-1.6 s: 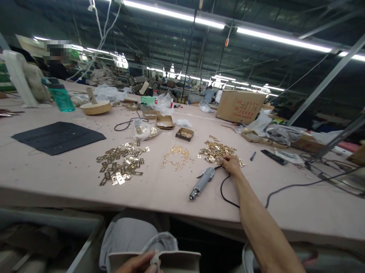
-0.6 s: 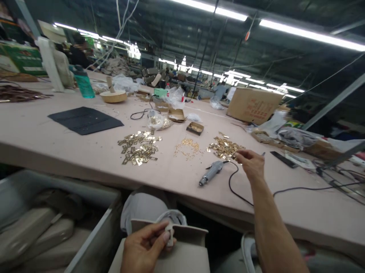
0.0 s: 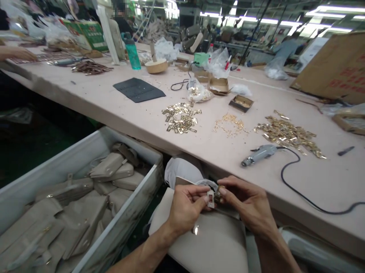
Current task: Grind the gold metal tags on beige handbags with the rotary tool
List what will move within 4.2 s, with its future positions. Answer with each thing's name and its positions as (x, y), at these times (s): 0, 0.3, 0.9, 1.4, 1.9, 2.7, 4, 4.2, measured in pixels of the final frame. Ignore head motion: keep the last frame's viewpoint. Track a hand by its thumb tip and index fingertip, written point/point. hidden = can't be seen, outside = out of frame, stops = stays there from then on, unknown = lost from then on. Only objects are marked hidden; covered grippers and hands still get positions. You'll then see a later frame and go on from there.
beige handbag: (202, 235) (201, 239) (201, 246) (202, 244) (201, 246) (205, 243) (208, 242) (208, 240)
gold metal tag: (217, 194) (213, 197) (210, 208) (211, 209) (210, 202) (217, 195) (218, 191) (219, 190)
left hand: (215, 198)/(212, 189) (214, 200)/(213, 190) (211, 203)/(217, 191) (215, 199)/(213, 195) (212, 197)/(211, 195) (220, 197)/(221, 192) (224, 199)/(215, 190) (223, 196)/(218, 190)
right hand: (220, 191)/(218, 184) (216, 192)/(215, 186) (210, 200)/(208, 196) (213, 200)/(212, 198) (216, 215)/(207, 209) (221, 193)/(216, 187) (222, 187)/(218, 185) (221, 187)/(218, 185)

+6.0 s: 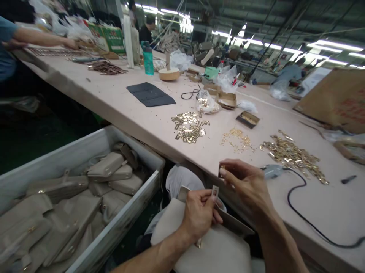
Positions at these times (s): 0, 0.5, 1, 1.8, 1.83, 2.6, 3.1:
beige handbag: (204, 243) (213, 254) (214, 260) (213, 260) (213, 260) (215, 268) (218, 271)
gold slotted backing plate: (220, 171) (226, 201) (227, 204) (227, 205) (227, 205) (229, 213) (230, 214)
left hand: (220, 195)/(223, 204) (228, 200)/(235, 205) (230, 205)/(235, 212) (227, 206)/(233, 211) (227, 206)/(232, 212) (232, 214)/(237, 214) (232, 220)/(240, 216)
right hand: (222, 169)/(222, 163) (229, 193)/(227, 191) (230, 196)/(228, 194) (231, 201)/(225, 195) (231, 201)/(225, 195) (235, 213)/(229, 208) (237, 214)/(232, 207)

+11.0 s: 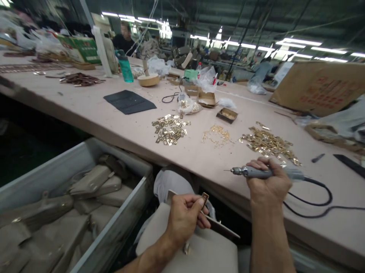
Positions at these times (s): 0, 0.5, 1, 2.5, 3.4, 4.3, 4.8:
beige handbag: (191, 246) (188, 261) (188, 266) stops
gold slotted backing plate: (204, 199) (202, 205) (201, 206) (202, 209) stops
grey corded rotary tool: (267, 174) (252, 197) (253, 200) (262, 209) (268, 215) (262, 216) (254, 212)
left hand: (208, 198)/(208, 212) (206, 201)/(206, 214) (206, 204)/(206, 217) (203, 208)/(206, 222) (203, 208)/(206, 223) (206, 214)/(208, 225) (206, 216)/(208, 227)
right hand: (266, 163)/(271, 164) (251, 188)/(256, 189) (249, 191)/(255, 194) (254, 199)/(261, 199) (253, 201)/(258, 201) (238, 200)/(244, 199) (222, 203)/(226, 202)

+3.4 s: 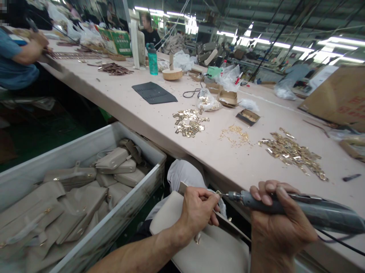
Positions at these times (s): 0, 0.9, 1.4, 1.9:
grey corded rotary tool: (292, 208) (289, 204) (282, 197) (274, 198)
left hand: (219, 195)/(221, 208) (223, 200)/(222, 210) (222, 202)/(222, 212) (222, 198)/(222, 209)
right hand: (277, 193)/(282, 194) (263, 188)/(270, 188) (248, 186)/(253, 186) (241, 193)/(246, 187)

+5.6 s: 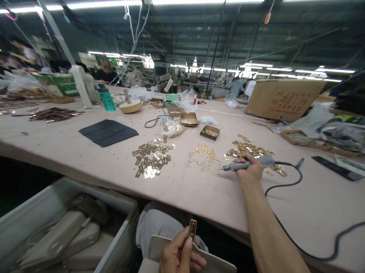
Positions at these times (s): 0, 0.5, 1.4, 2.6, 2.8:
beige handbag: (185, 262) outside outside outside outside
gold slotted backing plate: (193, 229) (192, 234) (192, 235) (192, 238) (192, 239)
grey corded rotary tool: (251, 164) (247, 205) (237, 227) (239, 237) (240, 239)
left hand: (194, 237)/(197, 227) (193, 235)/(201, 238) (192, 240)/(201, 238) (196, 245)/(202, 246) (196, 246)/(202, 247)
right hand: (246, 156)/(250, 157) (241, 195)/(246, 194) (228, 221)/(231, 214) (227, 229)/(231, 221) (226, 230)/(228, 224)

